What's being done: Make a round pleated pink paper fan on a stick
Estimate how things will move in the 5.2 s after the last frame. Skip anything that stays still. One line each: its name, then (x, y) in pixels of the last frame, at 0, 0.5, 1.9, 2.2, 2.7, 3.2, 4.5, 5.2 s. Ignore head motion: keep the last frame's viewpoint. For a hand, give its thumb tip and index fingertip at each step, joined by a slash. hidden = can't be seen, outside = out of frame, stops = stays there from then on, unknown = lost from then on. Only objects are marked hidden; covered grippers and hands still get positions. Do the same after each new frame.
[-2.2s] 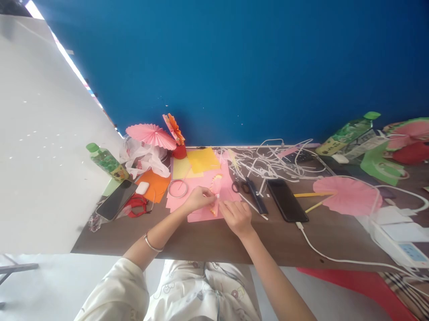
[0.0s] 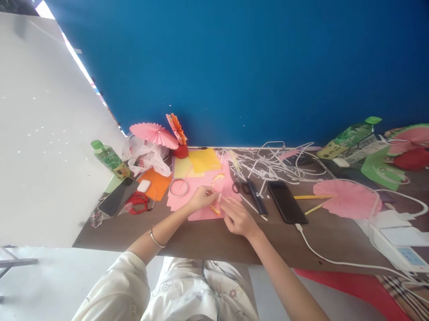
pink pleated paper fan piece with yellow edge: (217, 194) (209, 188) stops
roll of thin white tape: (179, 187) (179, 187) (186, 198) (186, 197) (183, 196) (178, 191) (194, 194) (188, 189)
strip of white tape: hidden hidden hidden hidden hidden (193, 192) (210, 191) (201, 208)
left hand: (218, 193)/(215, 201) (181, 197)/(184, 193) (193, 207)/(198, 202) (192, 206)/(196, 203) (190, 206)/(193, 202) (186, 202)/(191, 197) (197, 202)/(196, 203) (196, 198)/(196, 189)
right hand: (228, 212)/(216, 205) (228, 206)/(219, 201) (196, 203)/(191, 201) (201, 199)/(196, 197) (203, 196)/(200, 196) (207, 192)/(203, 192) (224, 187)/(221, 187) (214, 218)/(208, 216)

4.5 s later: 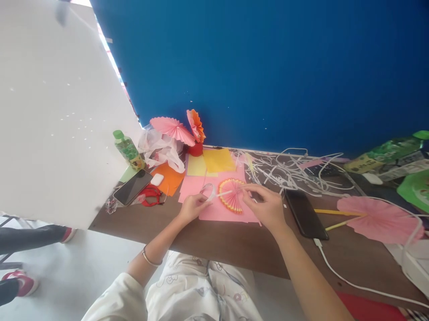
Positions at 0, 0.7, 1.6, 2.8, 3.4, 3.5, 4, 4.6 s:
pink pleated paper fan piece with yellow edge: (233, 195) (233, 195) (233, 195) (251, 191) (240, 199) (241, 201) (242, 201) (246, 213)
roll of thin white tape: (208, 193) (202, 188) (191, 176) (178, 185) stops
strip of white tape: (226, 193) (216, 209) (216, 212) (266, 217) (241, 222) (241, 223) (237, 239) (254, 213)
left hand: (211, 202)/(209, 203) (210, 198)/(210, 189) (198, 189)/(199, 176) (240, 187)/(242, 188) (233, 205)/(242, 203) (231, 205)/(238, 197) (243, 210)/(244, 196) (249, 193)/(244, 189)
right hand: (243, 191)/(241, 191) (230, 221)/(224, 218) (215, 210)/(217, 212) (266, 217)/(266, 222) (247, 221)/(246, 225) (247, 223)/(245, 226) (243, 241)/(242, 243) (256, 215)/(255, 218)

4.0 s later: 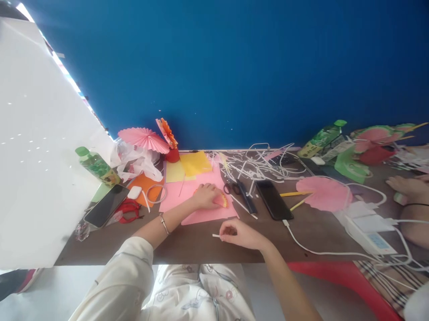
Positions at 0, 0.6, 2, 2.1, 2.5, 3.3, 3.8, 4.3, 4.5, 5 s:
pink pleated paper fan piece with yellow edge: (214, 198) (212, 209) (200, 212) (200, 212) (199, 212) (199, 214) (199, 216) (199, 214) (197, 214) (191, 215)
strip of white tape: (217, 235) (227, 207) hidden hidden hidden hidden (206, 212) (207, 208) (206, 208) (201, 208)
left hand: (221, 206)/(221, 194) (222, 189)/(218, 186) (221, 191)/(224, 191) (220, 191)/(223, 191) (219, 193)/(223, 191) (217, 194)/(220, 192) (219, 193)/(219, 193) (218, 188)/(218, 192) (217, 188)/(217, 192) (212, 187)/(212, 190)
right hand: (221, 236)/(221, 238) (228, 209)/(229, 212) (218, 202)/(214, 207) (218, 201)/(214, 207) (216, 202)/(214, 207) (218, 199)/(217, 207) (215, 200)/(215, 205) (216, 197)/(213, 197) (214, 196)/(212, 194) (209, 194)/(206, 193)

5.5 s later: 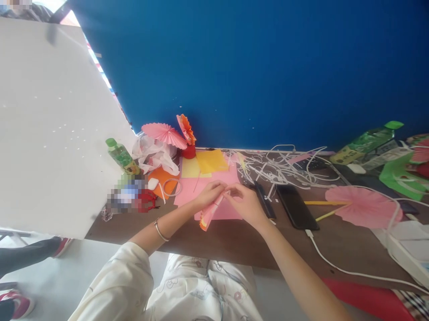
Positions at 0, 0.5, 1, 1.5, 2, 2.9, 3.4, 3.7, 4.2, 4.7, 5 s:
pink pleated paper fan piece with yellow edge: (210, 210) (211, 211) (210, 212) (210, 213) (207, 211) (200, 206) (201, 207) (201, 207) (200, 208) (200, 212) (199, 216)
strip of white tape: (216, 206) (217, 207) hidden hidden hidden (205, 204) (206, 205) (207, 205) (207, 206) (207, 208) hidden
left hand: (224, 187)/(228, 191) (223, 186)/(230, 191) (222, 199)/(230, 193) (226, 197)/(230, 194) (224, 195)/(228, 193) (220, 199)/(222, 201) (219, 200)/(223, 202) (220, 201)/(223, 204) (221, 201)/(223, 204) (221, 201)/(224, 204) (221, 202)/(227, 203)
right hand: (225, 193)/(225, 191) (225, 194)/(225, 192) (228, 196)/(228, 195) (232, 194)/(231, 197) (233, 192)/(226, 194) (229, 199)/(224, 199) (231, 200)/(227, 199) (231, 201)/(227, 200) (231, 203)/(226, 203) (235, 198)/(229, 196) (229, 198)/(225, 198)

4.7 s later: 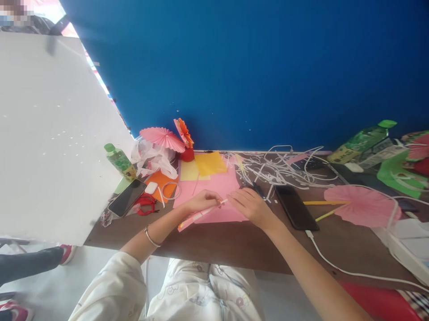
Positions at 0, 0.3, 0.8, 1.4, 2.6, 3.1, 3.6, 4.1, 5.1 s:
pink pleated paper fan piece with yellow edge: (198, 215) (198, 219) (197, 219) (197, 220) (199, 218) (198, 214) (192, 207) (196, 211) (197, 212)
strip of white tape: (206, 211) hidden hidden hidden hidden (202, 203) (196, 197) (198, 202) (198, 201)
dark blue stapler: (260, 193) (260, 193) (260, 193) (260, 193) (260, 193) (260, 193) (260, 193) (260, 193) (240, 179)
left hand: (219, 203)/(223, 207) (220, 205)/(225, 205) (219, 204)/(224, 206) (219, 203)/(222, 207) (216, 196)/(219, 197) (207, 190)/(210, 191) (199, 186)/(201, 188) (200, 188)/(201, 190) (200, 190)/(201, 190)
right hand: (233, 200)/(227, 199) (227, 200)/(223, 201) (225, 201)/(224, 206) (227, 200)/(224, 204) (231, 195)/(228, 197) (233, 196)/(232, 200) (262, 193)/(262, 194) (266, 200)/(269, 203) (258, 199)/(271, 205)

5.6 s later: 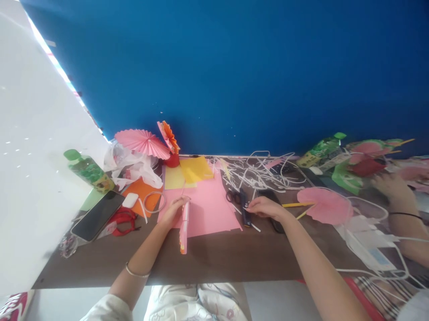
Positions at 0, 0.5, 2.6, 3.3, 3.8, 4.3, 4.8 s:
pink pleated paper fan piece with yellow edge: (184, 226) (184, 227) (184, 225) (148, 222) (119, 220) (139, 219) (159, 218)
roll of thin white tape: (155, 202) (155, 202) (155, 202) (155, 202) (153, 203) (176, 189) (191, 195)
dark blue stapler: (245, 207) (243, 207) (237, 211) (231, 203) (227, 196) stops
right hand: (246, 209)/(249, 210) (243, 212)/(254, 211) (244, 207)/(238, 209) (217, 190)/(214, 188) (158, 210)/(156, 207) (180, 191)/(178, 190) (199, 192)/(197, 188)

